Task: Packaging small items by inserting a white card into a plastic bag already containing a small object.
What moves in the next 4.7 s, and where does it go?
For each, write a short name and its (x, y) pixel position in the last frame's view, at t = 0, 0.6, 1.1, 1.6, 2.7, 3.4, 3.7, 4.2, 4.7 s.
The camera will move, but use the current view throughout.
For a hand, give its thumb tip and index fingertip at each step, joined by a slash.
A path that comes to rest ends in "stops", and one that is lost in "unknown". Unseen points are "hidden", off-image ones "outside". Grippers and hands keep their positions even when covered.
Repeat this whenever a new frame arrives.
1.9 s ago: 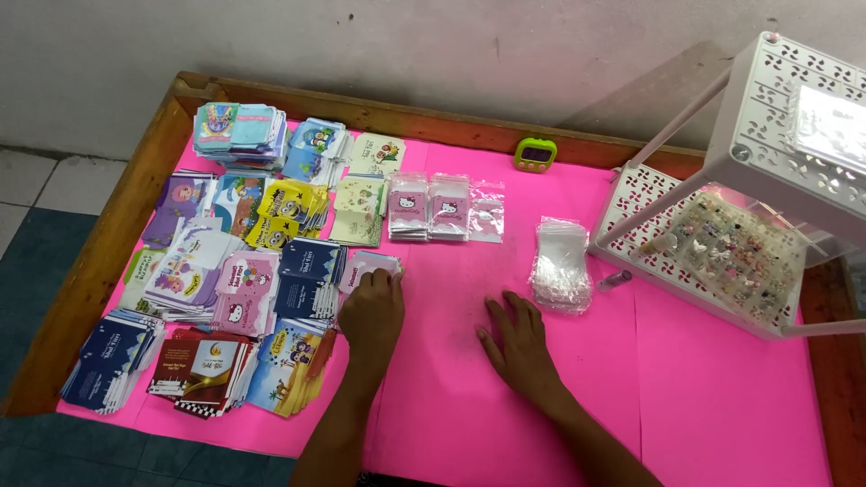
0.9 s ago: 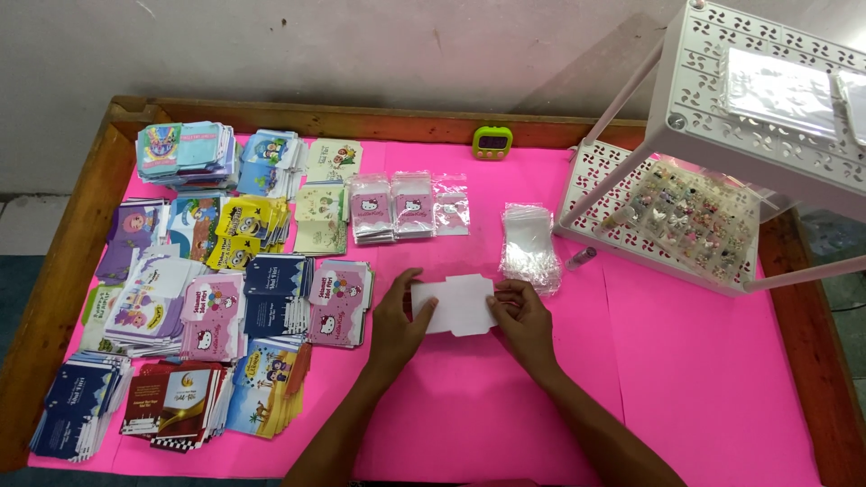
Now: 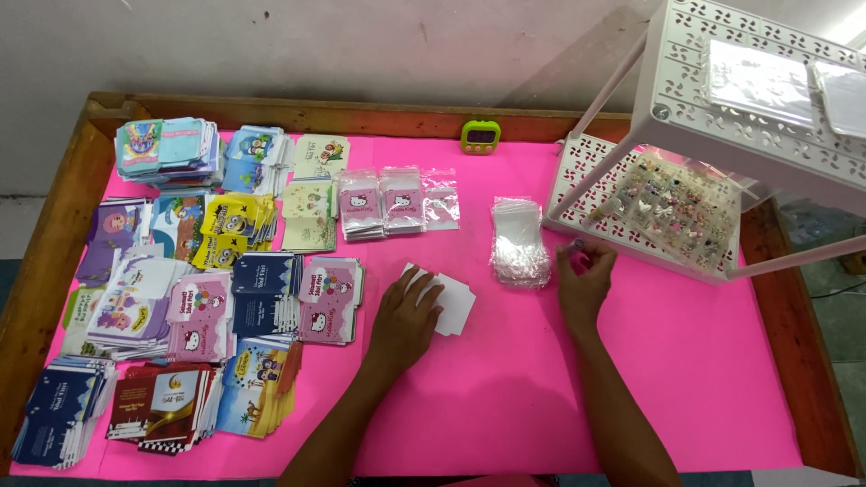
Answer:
small purple pen-like tool: (574, 249) (486, 311) (470, 330) (486, 305) (457, 282) (479, 298) (463, 342) (472, 322) (471, 288)
right hand: (559, 248)/(587, 249) (468, 313)/(472, 297) (456, 331)/(461, 321) (470, 306)/(479, 298) (442, 284)/(452, 275) (462, 299)/(472, 291) (446, 341)/(451, 335) (459, 322)/(463, 315) (457, 290)/(464, 282)

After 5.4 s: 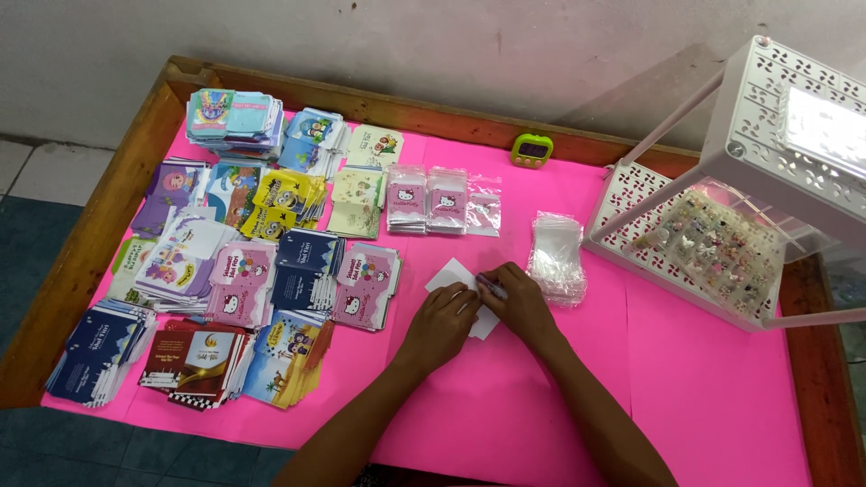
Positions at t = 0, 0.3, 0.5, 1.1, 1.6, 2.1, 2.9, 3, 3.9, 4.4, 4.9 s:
small purple pen-like tool: (491, 287) (515, 319) (495, 345) (495, 351) (494, 289) (492, 287) (504, 334) (516, 317) (489, 287) (488, 285) (492, 344)
left hand: (476, 314)/(480, 303) (476, 315)/(479, 303) (475, 315)/(479, 302) (475, 315)/(475, 286) (475, 315)/(479, 298) stops
right hand: (478, 286)/(485, 280) (497, 321)/(506, 312) (480, 344)/(484, 336) (480, 350)/(485, 342) (479, 288)/(489, 281) (477, 285)/(486, 279) (488, 333)/(495, 325) (498, 316)/(507, 308) (477, 286)/(483, 278) (476, 284)/(483, 277) (480, 346)/(483, 338)

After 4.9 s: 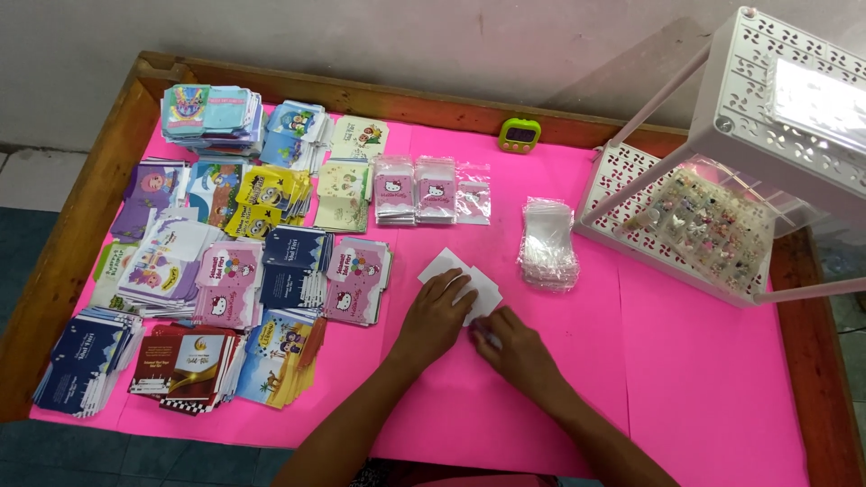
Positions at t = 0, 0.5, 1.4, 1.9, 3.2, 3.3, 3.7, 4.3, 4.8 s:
small purple pen-like tool: (486, 333) (492, 331) (600, 259) stops
left hand: (467, 306)/(474, 293) (468, 306)/(473, 293) (486, 347)/(481, 296) (467, 320)/(474, 311) (463, 329)/(474, 326) stops
right hand: (474, 336)/(477, 327) (476, 330)/(481, 321) (590, 260)/(617, 247) (507, 307)/(513, 288) (486, 316)/(493, 313) (487, 316)/(493, 313) (489, 320)/(493, 309) (492, 316)/(493, 306) (492, 310)/(494, 303)

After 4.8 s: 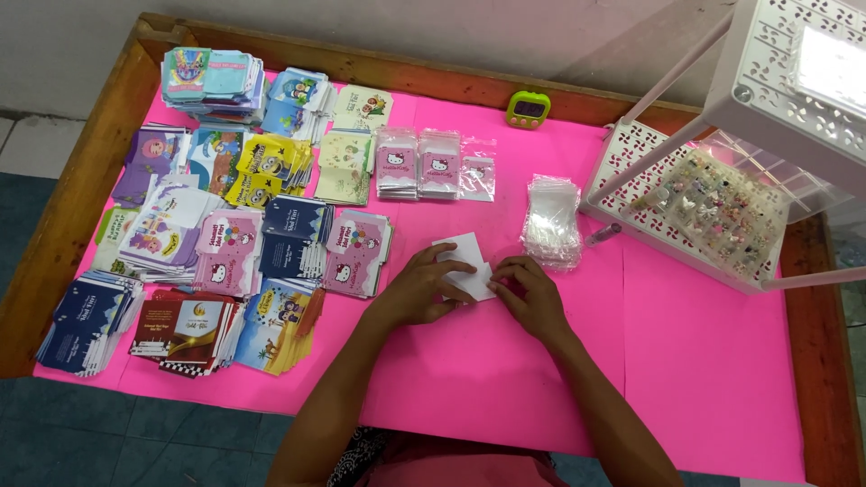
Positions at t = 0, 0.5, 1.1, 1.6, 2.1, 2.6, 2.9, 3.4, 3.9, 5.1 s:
left hand: (458, 303)/(473, 302) (458, 302)/(473, 301) (456, 304)/(472, 302) (456, 305)/(470, 300) (451, 307)/(469, 301) (448, 307)/(469, 295) (447, 308)/(465, 294) (445, 305)/(466, 297) (445, 306)/(466, 298) (444, 304)/(466, 285)
right hand: (490, 285)/(492, 279) (486, 291)/(491, 281) (487, 292)/(491, 282) (486, 291)/(491, 282) (509, 283)/(506, 269) (456, 310)/(473, 328) (455, 308)/(473, 325) (479, 302)/(493, 318) (496, 300)/(507, 315) (489, 297)/(502, 312)

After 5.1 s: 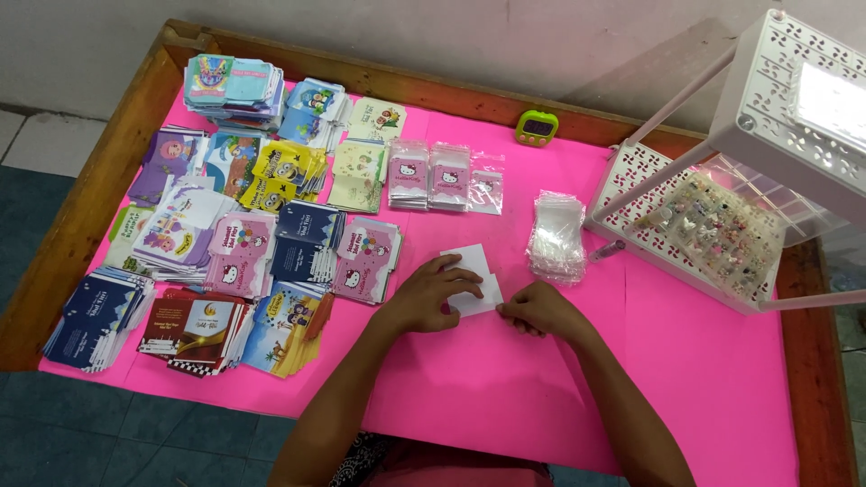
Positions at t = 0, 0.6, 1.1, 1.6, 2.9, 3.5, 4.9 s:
pink die-cut card with white back: (471, 280) (468, 293) (472, 295) (474, 298) (466, 297) (476, 310) (482, 331)
left hand: (455, 315)/(477, 297) (474, 296)/(474, 288) (485, 290)/(485, 268) (482, 289)/(485, 277) (478, 294)/(483, 280) (482, 287)/(482, 282) (483, 305)/(484, 301)
right hand: (499, 310)/(511, 325) (493, 294)/(505, 271) (495, 291)/(498, 270) (496, 293)/(497, 276) (507, 291)/(504, 276) (498, 297)/(498, 285) (506, 291)/(501, 297)

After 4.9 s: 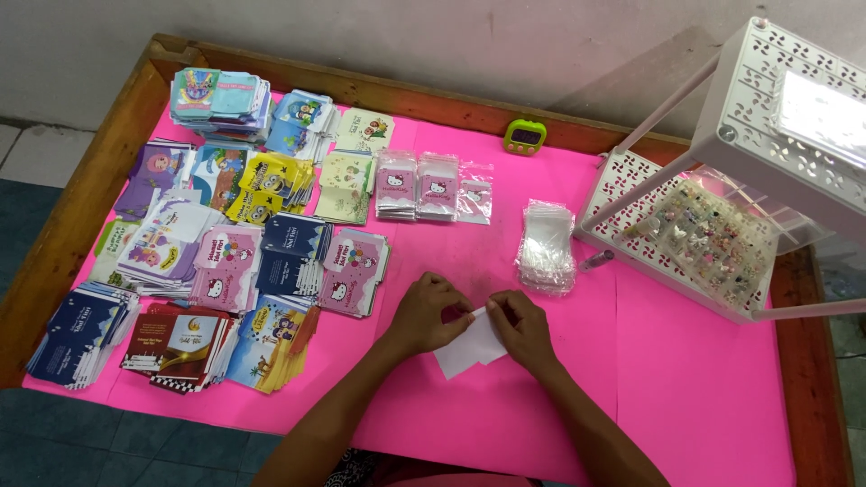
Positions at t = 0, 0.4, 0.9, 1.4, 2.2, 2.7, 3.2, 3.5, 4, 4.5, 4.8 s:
pink die-cut card with white back: (468, 342) (459, 354) (457, 355) (462, 353) (463, 348) (475, 342) (467, 333) (463, 342) (449, 310) (461, 297) (476, 284)
left hand: (469, 316)/(470, 312) (470, 317)/(467, 314) (474, 314)/(468, 316) (468, 323)/(462, 325) (471, 316)/(469, 314) (468, 325)/(468, 317) (472, 307)/(469, 303) (471, 299)/(468, 301) (440, 269)/(440, 276) (440, 262)/(438, 259) (452, 289)/(447, 255)
right hand: (492, 302)/(488, 307) (476, 310)/(476, 317) (479, 310)/(478, 315) (491, 305)/(488, 313) (485, 306)/(483, 314) (501, 298)/(497, 306) (487, 303)/(480, 305) (483, 309)/(480, 310) (502, 307)/(497, 305) (473, 320)/(465, 313) (482, 309)/(482, 301)

